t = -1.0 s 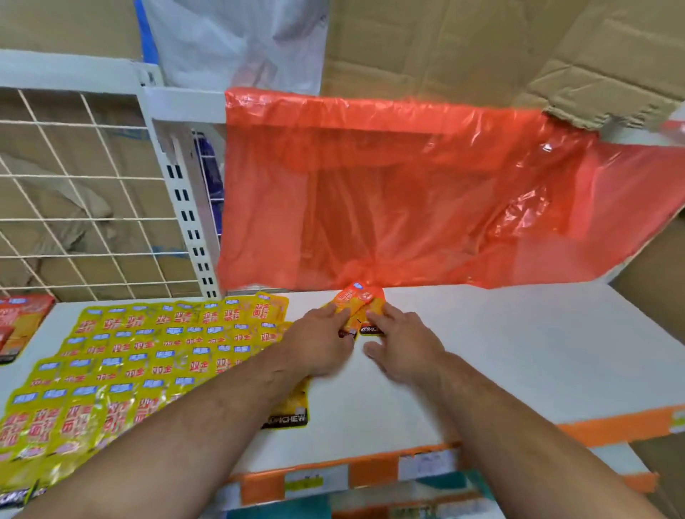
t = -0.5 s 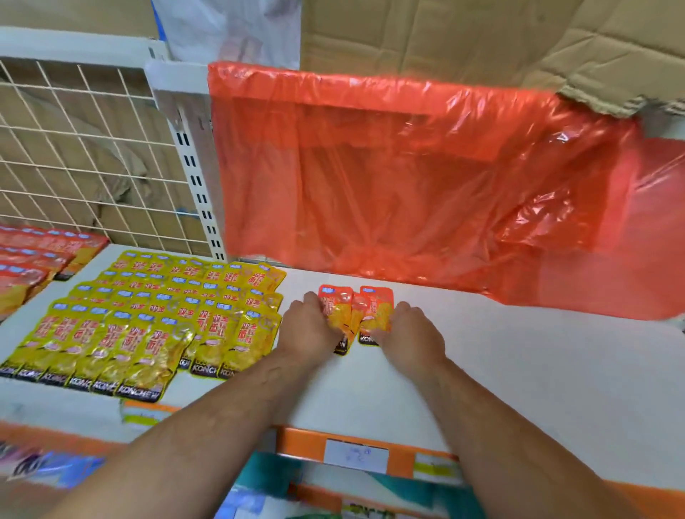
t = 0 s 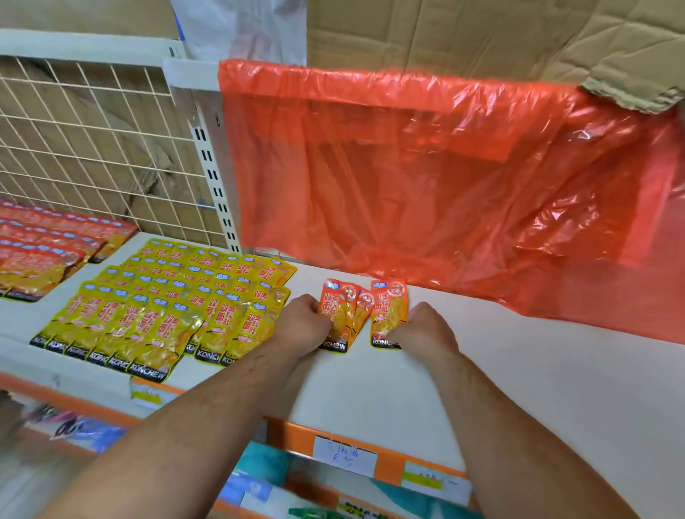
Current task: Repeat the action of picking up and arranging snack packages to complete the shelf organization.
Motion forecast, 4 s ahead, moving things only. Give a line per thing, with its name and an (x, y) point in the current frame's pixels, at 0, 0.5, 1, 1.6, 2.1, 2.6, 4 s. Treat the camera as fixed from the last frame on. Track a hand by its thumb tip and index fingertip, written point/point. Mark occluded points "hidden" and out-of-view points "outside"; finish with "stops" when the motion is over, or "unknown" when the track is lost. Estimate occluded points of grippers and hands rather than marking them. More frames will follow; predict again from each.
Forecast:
red-orange snack packet: (338, 315) (337, 314) (287, 314) (34, 366) outside outside outside
red-orange snack packet: (390, 312) (394, 311) (323, 315) (80, 356) (1, 324) (10, 277) (1, 281)
left hand: (326, 323)/(322, 319) (322, 320)/(323, 319) (279, 324)/(261, 317) outside outside outside outside
right hand: (390, 335)/(406, 324) (402, 326)/(403, 322) (332, 328)/(334, 329) (63, 377)/(65, 377) outside outside outside

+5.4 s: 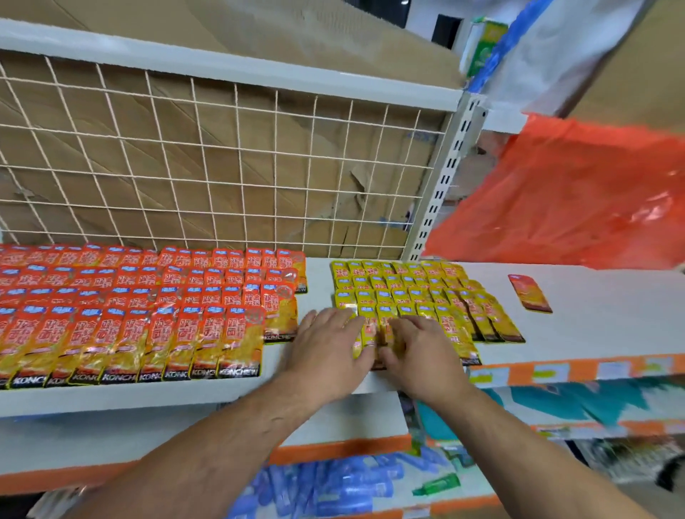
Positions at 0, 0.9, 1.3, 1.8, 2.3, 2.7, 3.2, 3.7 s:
red-orange snack packet: (530, 292) (524, 292) (511, 295) (513, 292) (469, 303) (360, 323) (288, 331) (276, 339)
left hand: (369, 349)/(360, 330) (543, 312)/(517, 293) (530, 297)/(506, 281) (513, 309)/(490, 289) (474, 320)/(452, 295) (358, 341)/(334, 307) (253, 349)/(238, 314) (255, 354)/(235, 319)
right hand: (384, 352)/(391, 329) (542, 310)/(541, 301) (526, 290)/(542, 290) (533, 290)/(543, 288) (489, 301)/(510, 300) (374, 319)/(394, 323) (297, 327)/(305, 330) (286, 333)/(292, 344)

